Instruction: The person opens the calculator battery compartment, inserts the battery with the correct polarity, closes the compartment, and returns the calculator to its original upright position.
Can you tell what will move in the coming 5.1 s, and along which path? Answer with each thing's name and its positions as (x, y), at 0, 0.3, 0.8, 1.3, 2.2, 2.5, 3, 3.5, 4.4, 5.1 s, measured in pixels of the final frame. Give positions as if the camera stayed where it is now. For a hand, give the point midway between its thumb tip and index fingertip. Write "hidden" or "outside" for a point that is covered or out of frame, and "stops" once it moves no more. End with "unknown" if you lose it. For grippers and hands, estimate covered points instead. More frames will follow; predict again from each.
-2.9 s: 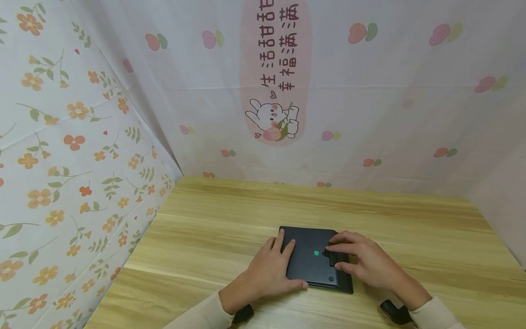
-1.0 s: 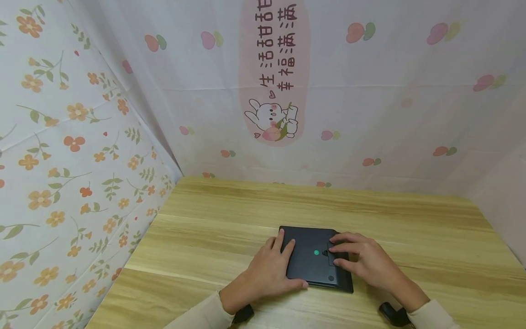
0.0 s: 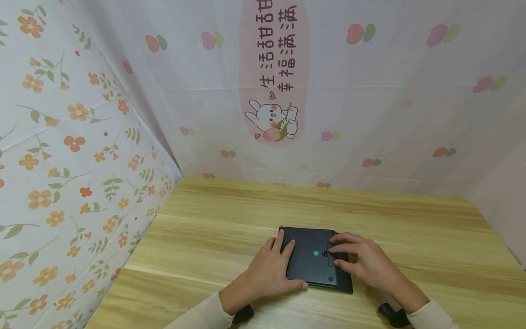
right hand: (334, 260) (335, 260) (335, 260) (334, 260) (340, 246) (344, 239) (342, 238) stops

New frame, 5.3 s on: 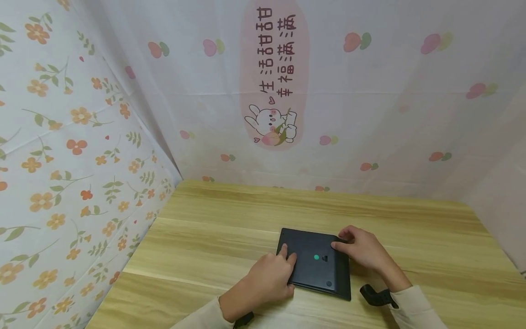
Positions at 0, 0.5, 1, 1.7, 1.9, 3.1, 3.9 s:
dark gray desktop calculator: (314, 262) (316, 260) (317, 257) (319, 250) (320, 248) (314, 226) (314, 232)
left hand: (296, 272) (297, 271) (300, 267) (298, 253) (298, 250) (285, 229) (286, 234)
right hand: (338, 240) (338, 240) (339, 239) (342, 237) (344, 235) (350, 228) (352, 222)

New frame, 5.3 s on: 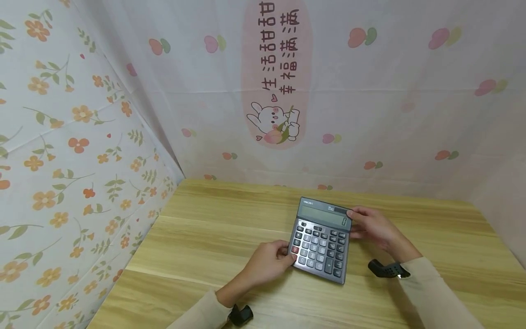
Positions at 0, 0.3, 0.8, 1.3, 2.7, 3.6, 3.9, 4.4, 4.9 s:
left hand: (298, 255) (298, 262) (296, 262) (296, 267) (296, 268) (299, 269) (300, 267) (301, 266) (303, 256)

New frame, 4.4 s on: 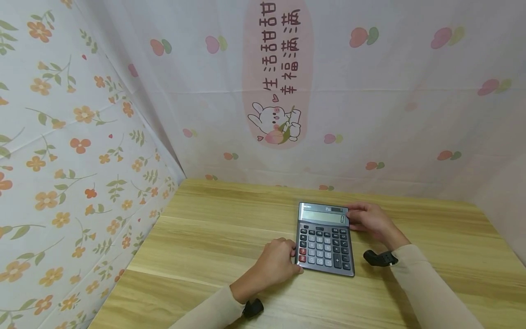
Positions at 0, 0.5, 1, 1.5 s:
right hand: (350, 211) (353, 225) (357, 248) (354, 251)

